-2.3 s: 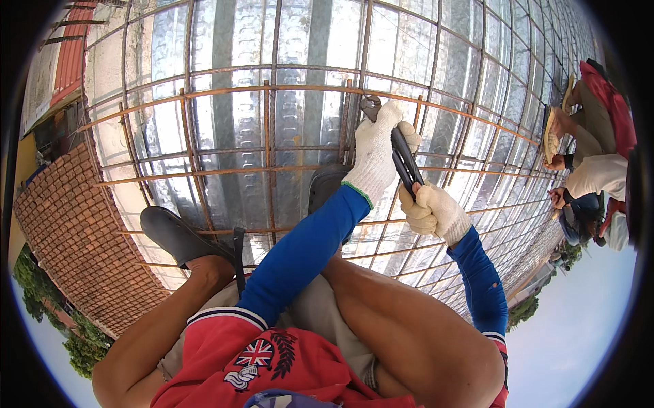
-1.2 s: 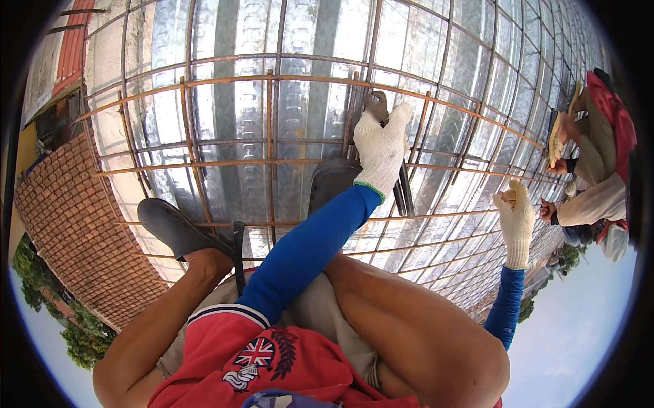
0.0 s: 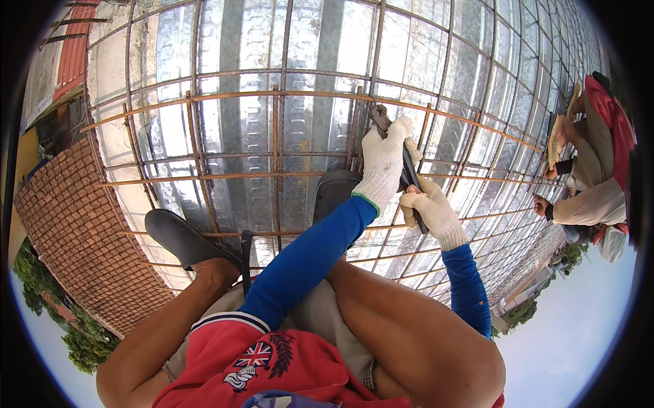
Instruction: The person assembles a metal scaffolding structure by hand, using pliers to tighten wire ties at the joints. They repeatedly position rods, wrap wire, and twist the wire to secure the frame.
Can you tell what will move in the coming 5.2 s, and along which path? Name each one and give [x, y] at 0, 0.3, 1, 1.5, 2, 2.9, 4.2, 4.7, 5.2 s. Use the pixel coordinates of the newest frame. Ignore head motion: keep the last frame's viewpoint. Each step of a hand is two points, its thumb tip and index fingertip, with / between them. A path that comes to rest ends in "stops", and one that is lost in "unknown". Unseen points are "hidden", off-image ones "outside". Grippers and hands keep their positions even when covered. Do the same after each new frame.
black-handled pincer pliers: [403, 163] [399, 163] [401, 161] [399, 155] [401, 160] [405, 163] [398, 161] [406, 161] [340, 137]
left hand: [407, 118]/[407, 127] [407, 119]/[410, 131] [405, 118]/[403, 129] [404, 118]/[404, 128] [404, 111]/[405, 128] [404, 106]/[405, 124] [406, 120]/[402, 128] [419, 111]/[418, 108] [329, 85]/[329, 91]
right hand: [404, 195]/[409, 195] [397, 197]/[399, 187] [405, 195]/[405, 198] [396, 192]/[409, 185] [415, 218]/[418, 203] [421, 219]/[445, 175] [399, 189]/[397, 195] [406, 210]/[412, 192] [451, 192]/[448, 182]

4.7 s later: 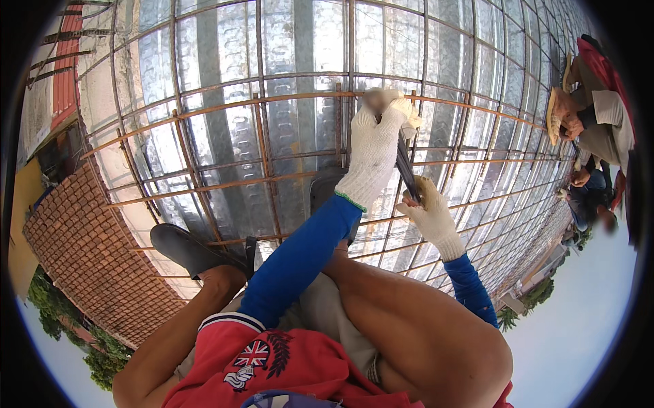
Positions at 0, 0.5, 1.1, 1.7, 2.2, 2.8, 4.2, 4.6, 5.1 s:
black-handled pincer pliers: [399, 151] [326, 137] stops
thin tie wire: hidden hidden [372, 150] hidden hidden [386, 216] hidden hidden hidden
left hand: [400, 99]/[401, 97] [305, 87]/[308, 92] [269, 52]/[287, 41] [150, 121]/[160, 107] [185, 109]/[198, 95] [302, 88]/[318, 88] [220, 85]/[233, 77] [148, 80]/[155, 75] [136, 56]/[140, 56]
right hand: [404, 201]/[409, 182] [446, 178]/[442, 168] [399, 174]/[400, 156] [375, 179]/[371, 156] [320, 185]/[303, 167] [406, 246]/[394, 238] [224, 1]/outside [188, 6]/outside outside

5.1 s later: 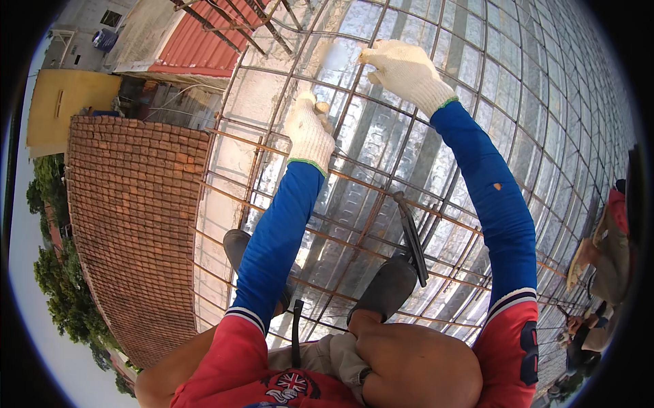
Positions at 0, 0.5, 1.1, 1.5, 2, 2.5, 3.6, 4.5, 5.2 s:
thin tie wire: hidden hidden hidden hidden hidden hidden [465, 317] [448, 274] [468, 268]
left hand: [308, 94]/[312, 97] [280, 49]/[284, 49] [280, 46]/[283, 49] [265, 50]/[268, 52] [258, 53]/[267, 58] [236, 83]/[241, 83] [445, 277]/[449, 265] [451, 247]/[457, 239] [413, 134]/[411, 125]
right hand: [374, 73]/[368, 61] [377, 97]/[377, 79] [370, 84]/[363, 59] [343, 80]/[349, 66] [360, 43]/[369, 41] [579, 100]/[592, 78] [471, 355]/[478, 342] [442, 305]/[452, 288] [467, 302]/[466, 285]

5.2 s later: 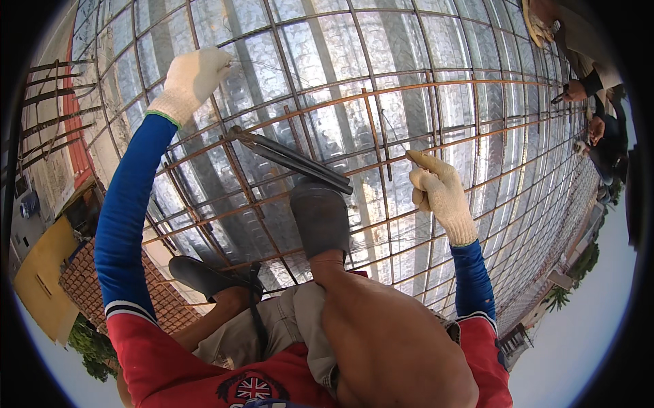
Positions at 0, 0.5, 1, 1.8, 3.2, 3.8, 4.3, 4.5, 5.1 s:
thin tie wire: [394, 138] [409, 124] [389, 114] [375, 101] [373, 102] [370, 101] [375, 99] [374, 96] [380, 97]
left hand: [224, 66]/[218, 60] [223, 30]/[204, 17] [348, 88]/[346, 79] [346, 93]/[343, 87] [346, 92]/[352, 81] [348, 92]/[344, 87] [357, 83]/[354, 78] [358, 83]/[357, 79] [370, 87]/[358, 86]
right hand: [420, 177]/[411, 156] [433, 156]/[427, 145] [405, 123]/[401, 116] [397, 112]/[393, 102] [390, 111]/[385, 106] [387, 112]/[384, 107] [386, 110]/[384, 103] [390, 110]/[387, 101] [391, 105]/[393, 102]

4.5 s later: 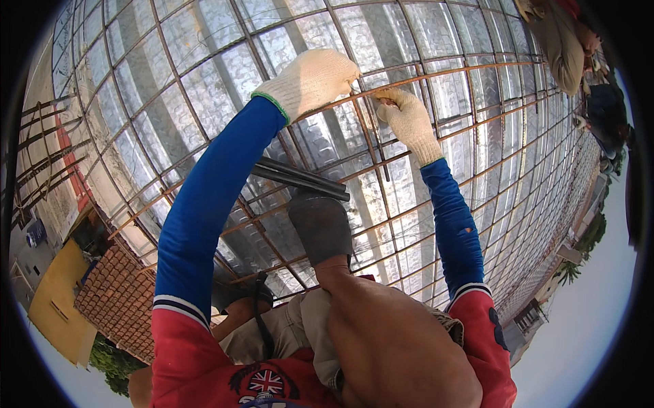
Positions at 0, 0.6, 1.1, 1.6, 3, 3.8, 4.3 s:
thin tie wire: [365, 96] [370, 97] [372, 98] [372, 100] [372, 109] [375, 100] [375, 99]
left hand: [346, 85]/[345, 80] [359, 88]/[346, 87] [367, 91]/[344, 93] [367, 94]/[346, 97] [367, 110]/[370, 95] [388, 121]/[368, 100] [382, 107]/[369, 99]
right hand: [383, 108]/[379, 98] [383, 106]/[384, 101] [383, 109]/[386, 106] [385, 110]/[389, 103] [372, 132]/[378, 119] [380, 105]/[378, 88] [381, 100]/[376, 85]

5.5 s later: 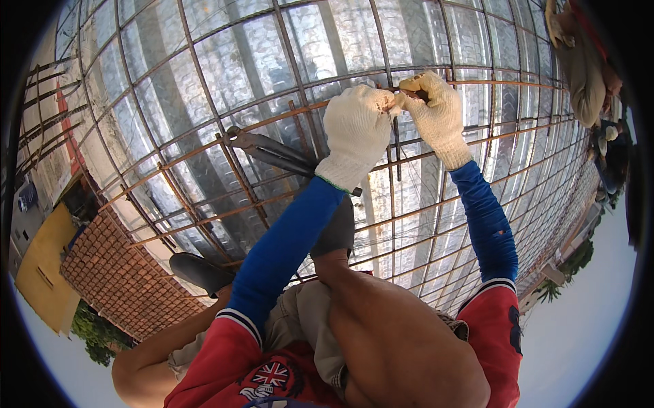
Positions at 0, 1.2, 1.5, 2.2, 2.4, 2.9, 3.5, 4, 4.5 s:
black-handled pincer pliers: [289, 158] [289, 158] [289, 158] [289, 158] [289, 158] [289, 158] [296, 150] [429, 160] [440, 151]
left hand: [396, 108]/[393, 101] [411, 90]/[407, 79] [383, 72]/[371, 62] [320, 197]/[312, 184] [302, 201]/[292, 188] [307, 186]/[294, 179] [301, 156]/[303, 165] [435, 175]/[422, 188] [442, 157]/[434, 172]
right hand: [398, 97]/[404, 87] [394, 91]/[404, 92] [405, 90]/[397, 95] [411, 113]/[419, 103] [401, 98]/[411, 92] [400, 99]/[416, 89] [307, 170]/[324, 148] [448, 184]/[458, 164] [458, 165]/[466, 145]

